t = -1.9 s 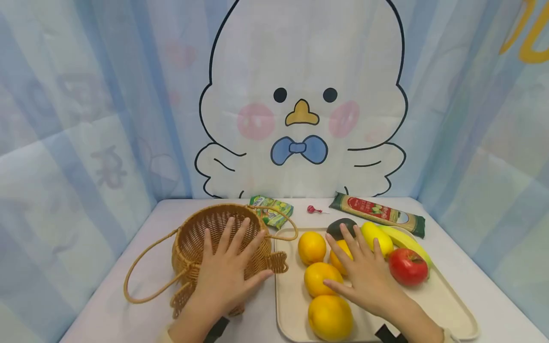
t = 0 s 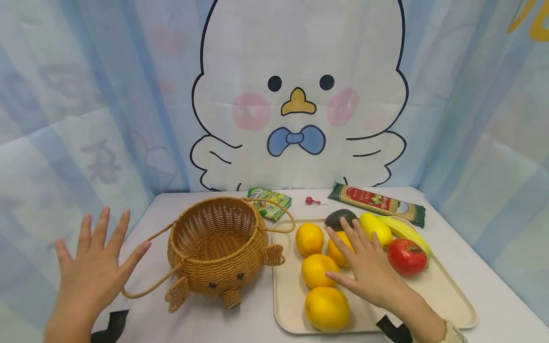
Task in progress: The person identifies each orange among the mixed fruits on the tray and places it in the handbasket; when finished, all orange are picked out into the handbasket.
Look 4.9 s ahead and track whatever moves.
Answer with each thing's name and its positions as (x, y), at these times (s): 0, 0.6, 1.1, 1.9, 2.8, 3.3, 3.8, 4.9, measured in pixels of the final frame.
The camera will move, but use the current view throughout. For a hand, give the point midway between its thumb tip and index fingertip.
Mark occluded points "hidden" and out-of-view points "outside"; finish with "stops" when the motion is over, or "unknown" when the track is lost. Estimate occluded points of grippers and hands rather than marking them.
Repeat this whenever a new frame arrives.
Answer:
left hand: (143, 226) (117, 242) (112, 255) (132, 263) (177, 234) (182, 235) stops

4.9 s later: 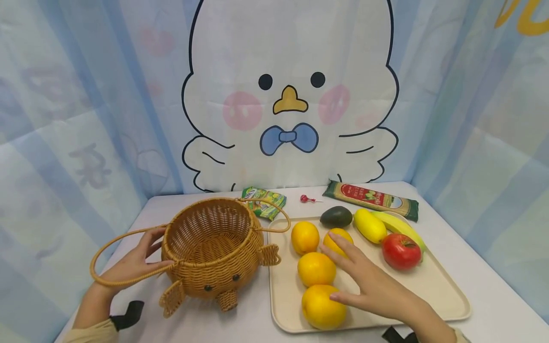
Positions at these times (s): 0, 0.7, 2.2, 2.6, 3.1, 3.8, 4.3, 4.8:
orange: (324, 307) (324, 307) (323, 307) (324, 306) (338, 259) (325, 225) (308, 212) (296, 204)
right hand: (324, 268) (319, 300) (321, 313) (322, 310) (331, 262) (321, 229) (307, 216) (293, 207)

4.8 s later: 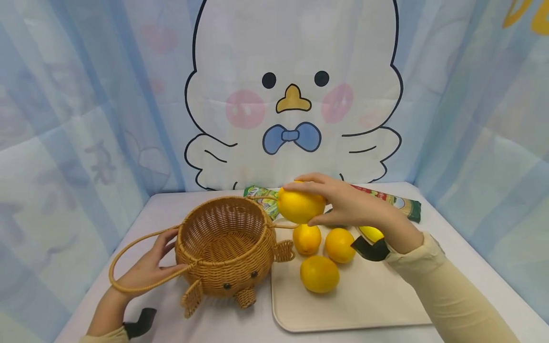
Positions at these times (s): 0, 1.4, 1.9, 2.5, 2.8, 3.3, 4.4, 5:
orange: (301, 203) (230, 196) (224, 193) (219, 197) (217, 198) (217, 207) (211, 222) (211, 226)
right hand: (299, 206) (228, 198) (222, 195) (216, 199) (215, 201) (216, 208) (210, 223) (208, 227)

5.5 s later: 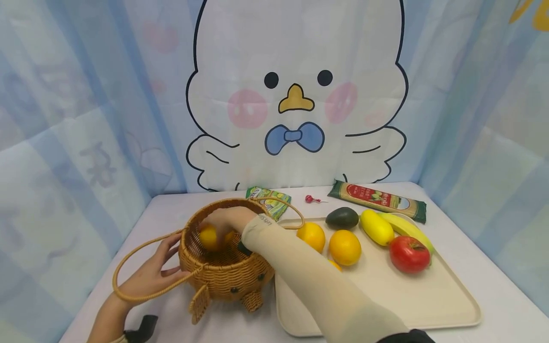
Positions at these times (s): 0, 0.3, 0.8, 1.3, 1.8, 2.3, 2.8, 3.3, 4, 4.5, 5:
orange: (214, 236) (215, 237) (218, 236) (219, 239) (220, 239) (226, 237) (231, 235) (237, 234) stops
right hand: (210, 237) (210, 237) (216, 236) (216, 238) (216, 240) (216, 236) (219, 236) (219, 233) (217, 227) (223, 215) (239, 196)

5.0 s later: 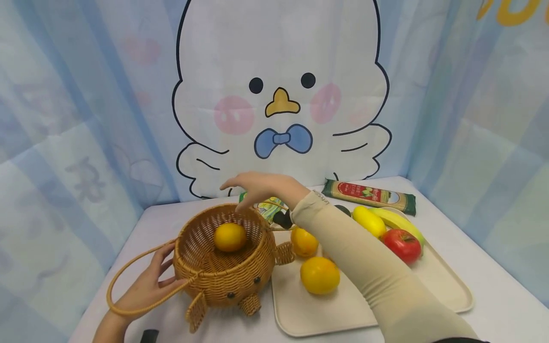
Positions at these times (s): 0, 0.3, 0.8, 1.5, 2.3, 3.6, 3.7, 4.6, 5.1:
right hand: (230, 200) (239, 191) (253, 187) (280, 179) (303, 175) (321, 181) (321, 182) (320, 185) (322, 187)

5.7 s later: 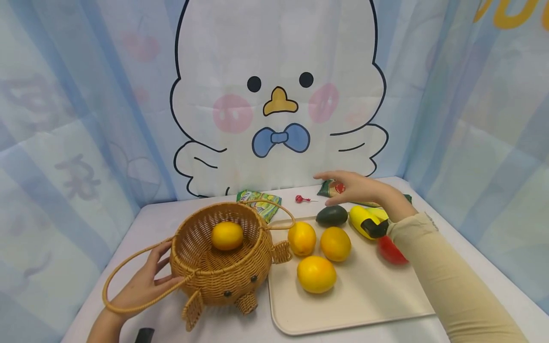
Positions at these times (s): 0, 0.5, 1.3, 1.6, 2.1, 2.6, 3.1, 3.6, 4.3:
right hand: (320, 191) (323, 198) (326, 206) (327, 206) (329, 212) (330, 217) (331, 222) (332, 227) (330, 232)

